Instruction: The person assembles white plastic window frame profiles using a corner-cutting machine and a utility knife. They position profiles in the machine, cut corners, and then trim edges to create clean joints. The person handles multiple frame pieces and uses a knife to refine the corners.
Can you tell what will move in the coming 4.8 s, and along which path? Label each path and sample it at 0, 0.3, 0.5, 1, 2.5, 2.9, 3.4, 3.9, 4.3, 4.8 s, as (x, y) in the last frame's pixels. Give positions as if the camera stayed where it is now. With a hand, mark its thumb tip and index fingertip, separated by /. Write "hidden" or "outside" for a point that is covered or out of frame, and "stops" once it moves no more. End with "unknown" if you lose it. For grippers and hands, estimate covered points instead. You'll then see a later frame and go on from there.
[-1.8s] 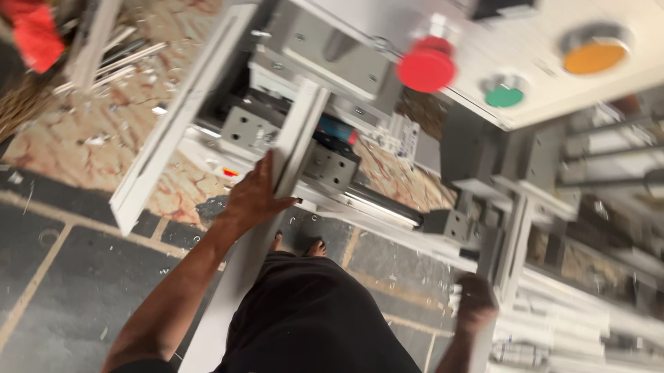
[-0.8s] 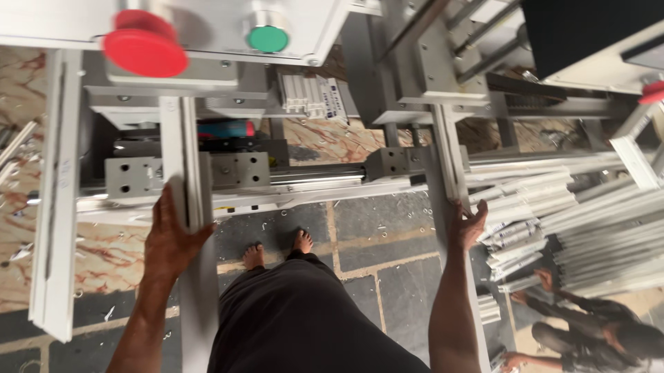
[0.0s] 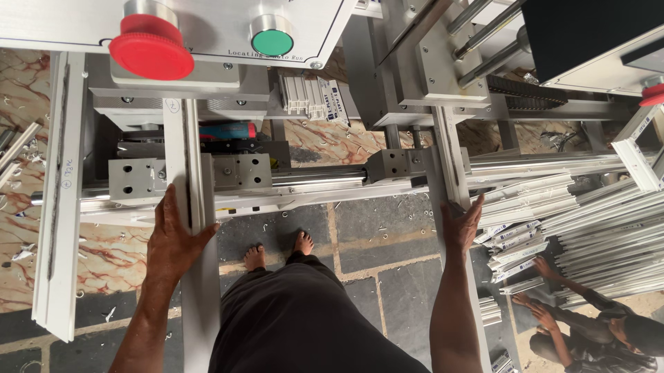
white U-shaped plastic window frame: (187, 161) (187, 162) (189, 160) (212, 145) (213, 137) (197, 156) (188, 161) (184, 162) stops
left hand: (218, 229)/(167, 184) (218, 229)/(167, 183) (222, 227)/(173, 183) (233, 212)/(185, 171) (232, 210)/(183, 167) (222, 222)/(177, 177) (219, 228)/(166, 183) (215, 230)/(165, 185) (214, 229)/(162, 185) (212, 230)/(158, 186)
right hand: (440, 203)/(485, 192) (441, 204)/(473, 194) (441, 202)/(474, 191) (442, 193)/(472, 184) (412, 172)/(445, 163) (441, 198)/(481, 189) (442, 206)/(472, 200) (440, 208)/(477, 202) (445, 207)/(472, 205) (470, 221)/(471, 214)

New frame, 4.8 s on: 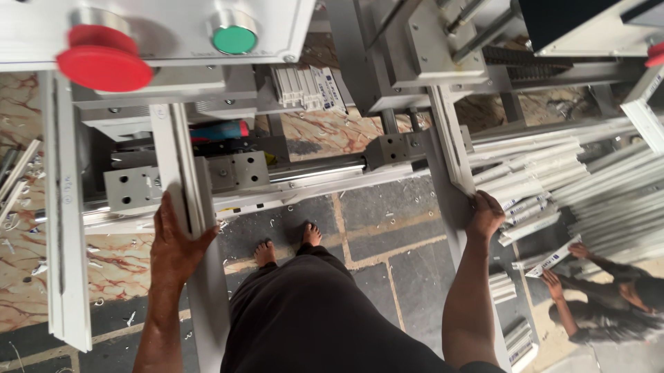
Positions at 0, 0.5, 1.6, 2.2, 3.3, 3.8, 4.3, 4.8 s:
white U-shaped plastic window frame: (178, 166) (176, 168) (177, 175) (197, 163) (196, 165) (201, 158) (191, 162) (190, 162)
left hand: (219, 231)/(160, 193) (219, 232)/(160, 192) (180, 267)/(174, 264) (191, 263)/(189, 257) (192, 267)/(185, 258) (200, 227)/(160, 208) (225, 224)/(164, 193) (225, 224)/(166, 193)

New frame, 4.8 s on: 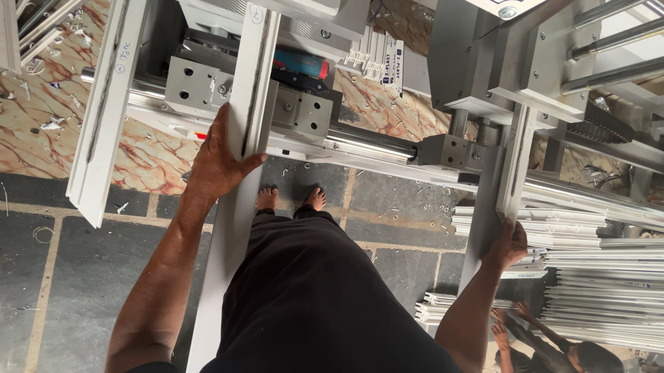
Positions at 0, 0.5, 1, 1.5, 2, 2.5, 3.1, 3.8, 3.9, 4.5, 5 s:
right hand: (510, 218)/(510, 216) (530, 219)/(511, 227) (530, 221)/(510, 226) (530, 220)/(511, 226) (529, 218)/(510, 224) (524, 214)/(516, 215) (535, 226)/(514, 225) (533, 219)/(505, 229) (532, 220)/(505, 229) (527, 219)/(504, 228) (523, 216)/(509, 221)

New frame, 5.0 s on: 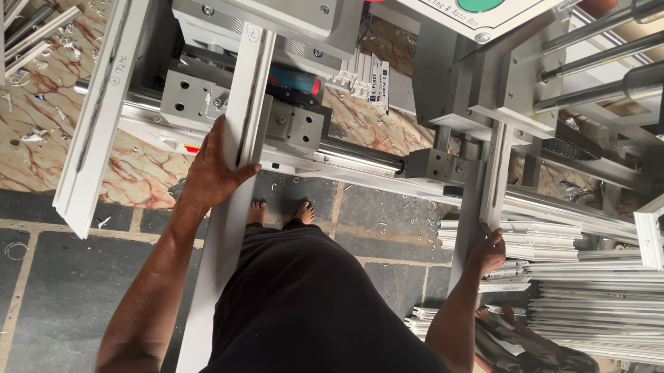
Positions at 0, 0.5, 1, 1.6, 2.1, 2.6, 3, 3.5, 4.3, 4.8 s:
white U-shaped plastic window frame: (248, 98) (247, 98) (249, 97) (246, 99) (238, 92) (229, 125) (236, 115) outside (231, 157) (227, 213)
left hand: (261, 170)/(217, 117) (261, 170)/(217, 118) (261, 169)/(218, 118) (260, 172)/(216, 118) (248, 171)/(208, 115) (245, 163)/(207, 117) (246, 157)/(208, 127) (237, 166)/(201, 142) (219, 296)/(180, 284) (220, 350)/(176, 341)
right hand: (504, 226)/(492, 232) (501, 225)/(493, 232) (511, 231)/(490, 239) (484, 221)/(498, 229) (494, 218)/(507, 222) (390, 73)/(405, 45) outside outside (396, 88)/(393, 65) (387, 135)/(390, 105)

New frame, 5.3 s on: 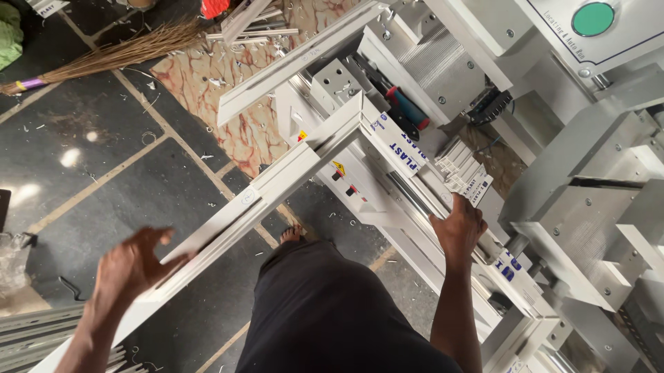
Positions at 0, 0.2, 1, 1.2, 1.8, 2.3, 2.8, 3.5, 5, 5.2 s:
white U-shaped plastic window frame: (272, 184) (265, 191) (428, 218) stops
straight white mitred plastic profile: (299, 57) (299, 57) (297, 62) (285, 59) (365, 115) (507, 188) (561, 116) (551, 104) (564, 114) (564, 114)
left hand: (189, 251)/(170, 226) (208, 178)/(196, 166) (271, 101)/(268, 103) (259, 105)/(261, 112) (362, 237)/(350, 202) (357, 172)/(361, 151) (404, 152)/(413, 97) (400, 131)/(401, 47) (390, 164)/(395, 135) (357, 142)/(354, 111)
right hand: (432, 218)/(454, 193) (427, 217)/(451, 196) (448, 222)/(488, 204) (446, 202)/(475, 188) (356, 124)/(392, 87) (482, 176)/(509, 142) (535, 106)/(551, 87) (528, 108)/(539, 88) (539, 111)/(550, 94) (538, 112)/(553, 93)

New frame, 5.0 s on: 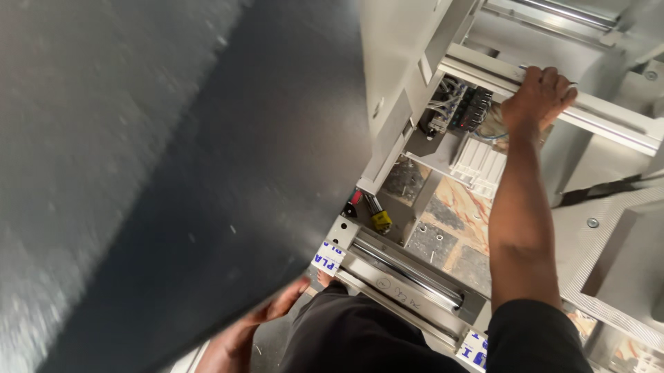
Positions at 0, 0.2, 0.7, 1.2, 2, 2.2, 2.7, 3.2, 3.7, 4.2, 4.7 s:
left hand: (301, 278)/(290, 255) (264, 268)/(247, 246) (249, 268)/(234, 250) (249, 271)/(236, 253) outside outside outside outside outside outside outside
right hand: (524, 100)/(527, 77) (522, 101)/(530, 75) (533, 108)/(538, 80) (532, 106)/(539, 76) outside outside outside outside outside outside outside

